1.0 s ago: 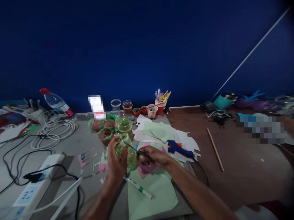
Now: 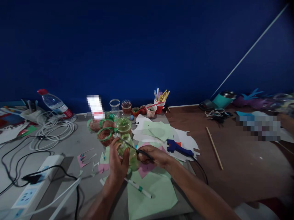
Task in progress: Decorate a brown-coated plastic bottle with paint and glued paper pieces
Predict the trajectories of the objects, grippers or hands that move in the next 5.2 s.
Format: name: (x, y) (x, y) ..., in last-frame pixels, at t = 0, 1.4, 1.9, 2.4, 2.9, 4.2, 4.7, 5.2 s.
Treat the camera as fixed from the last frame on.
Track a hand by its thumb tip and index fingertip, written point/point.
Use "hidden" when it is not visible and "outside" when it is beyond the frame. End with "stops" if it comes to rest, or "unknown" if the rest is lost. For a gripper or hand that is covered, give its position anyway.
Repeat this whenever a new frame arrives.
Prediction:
green translucent plastic bottle: (128, 153) (139, 154) (139, 153) (138, 143) (137, 144) (146, 159) (149, 146) (149, 152)
black-handled scissors: (137, 150) (151, 133) stops
strip of masking tape: hidden hidden hidden hidden (127, 144) (123, 149) (129, 140) (132, 149)
left hand: (127, 149)/(124, 143) (130, 147)/(125, 137) (132, 148)/(124, 134) (129, 147)/(124, 142) (126, 147)/(124, 143) (118, 149)/(117, 157) (118, 146)/(123, 140) (133, 147)/(133, 149)
right hand: (137, 157)/(145, 157) (152, 138)/(157, 138) (135, 161)/(137, 132) (138, 153)/(144, 126) (137, 153)/(142, 127) (147, 149)/(134, 141) (152, 144)/(145, 127) (152, 148)/(141, 131)

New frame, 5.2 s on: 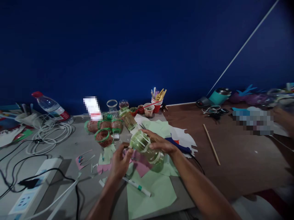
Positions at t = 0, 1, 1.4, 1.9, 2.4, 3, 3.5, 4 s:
green translucent plastic bottle: (147, 151) (135, 140) (138, 142) (146, 152) (147, 151) (148, 133) (140, 143) (144, 141)
strip of masking tape: (130, 149) (130, 147) (135, 151) (138, 161) (132, 156) (120, 145) (127, 151) (127, 147)
left hand: (130, 147)/(131, 149) (132, 147)/(132, 156) (136, 152)/(132, 163) (134, 169)/(130, 182) (128, 164)/(128, 174) (124, 146)/(121, 137) (132, 149)/(131, 149) (128, 147)/(127, 154)
right hand: (150, 147)/(139, 131) (131, 154)/(135, 131) (135, 150)/(140, 126) (149, 165)/(138, 146) (143, 157)/(138, 143) (143, 141)/(147, 125) (137, 153)/(137, 132) (165, 133)/(159, 118)

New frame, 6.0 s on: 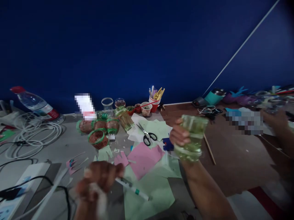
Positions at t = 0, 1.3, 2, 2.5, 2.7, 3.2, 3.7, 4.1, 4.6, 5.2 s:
green translucent plastic bottle: (191, 138) (169, 146) (168, 146) (160, 138) (155, 140) (140, 144) (138, 152) (133, 147) stops
strip of masking tape: (100, 197) (124, 142) (126, 143) (113, 138) (114, 139) (117, 141) stops
left hand: (95, 188)/(111, 190) (126, 150)/(123, 156) (118, 147)/(119, 145) (120, 147)/(120, 145) (121, 146)/(121, 144) (140, 160)/(132, 140) (133, 164)/(134, 145) (126, 159)/(134, 145) (130, 151)/(131, 143) (129, 151)/(131, 144)
right hand: (196, 126)/(178, 124) (181, 127)/(156, 127) (179, 127)/(155, 125) (171, 125)/(150, 124) (163, 125)/(148, 126) (145, 135)/(140, 130) (153, 137)/(137, 137) (146, 134)/(145, 130) (147, 140)/(147, 136) (149, 141)/(149, 137)

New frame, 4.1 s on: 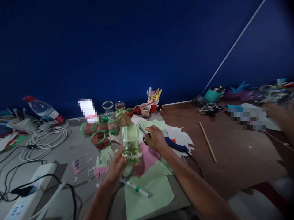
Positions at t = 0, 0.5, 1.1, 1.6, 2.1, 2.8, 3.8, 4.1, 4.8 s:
green translucent plastic bottle: (132, 145) (130, 143) (131, 145) (130, 144) (129, 143) (123, 137) (120, 137) (120, 136) (112, 133)
black-handled scissors: (145, 133) (145, 135) (146, 136) (145, 125) (144, 128) (143, 138) (140, 142) (144, 136) (141, 147)
left hand: (125, 156)/(133, 144) (130, 150)/(131, 142) (129, 149)/(131, 143) (128, 150)/(130, 143) (128, 149)/(129, 142) (122, 143)/(123, 134) (117, 143)/(121, 135) (117, 142)/(120, 135) (113, 141)/(111, 131)
right hand: (145, 134)/(145, 130) (147, 140)/(148, 136) (149, 141)/(150, 137) (146, 132)/(145, 127) (144, 137)/(141, 129) (151, 143)/(139, 145) (145, 145)/(137, 151) (152, 141)/(140, 145) (149, 152)/(142, 158)

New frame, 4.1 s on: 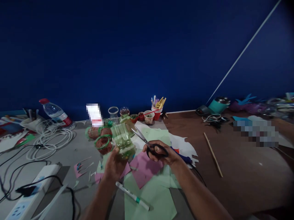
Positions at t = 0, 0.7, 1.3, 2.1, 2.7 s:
green translucent plastic bottle: (123, 141) (116, 138) (115, 137) (111, 136) hidden
black-handled scissors: (147, 144) (144, 154) (139, 155) (141, 154) (143, 155)
left hand: (120, 147)/(124, 141) (117, 146)/(116, 136) (113, 145)/(116, 140) (111, 144)/(110, 135) unknown
right hand: (156, 149)/(143, 152) (152, 160)/(145, 165) (143, 165)/(137, 165) (149, 162)/(142, 166) (152, 160)/(145, 166)

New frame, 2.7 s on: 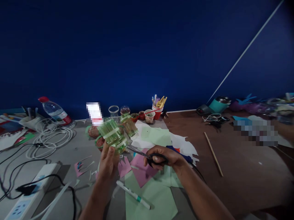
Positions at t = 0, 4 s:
black-handled scissors: (145, 155) (134, 158)
right hand: (154, 160)/(146, 166) (138, 167)/(133, 167)

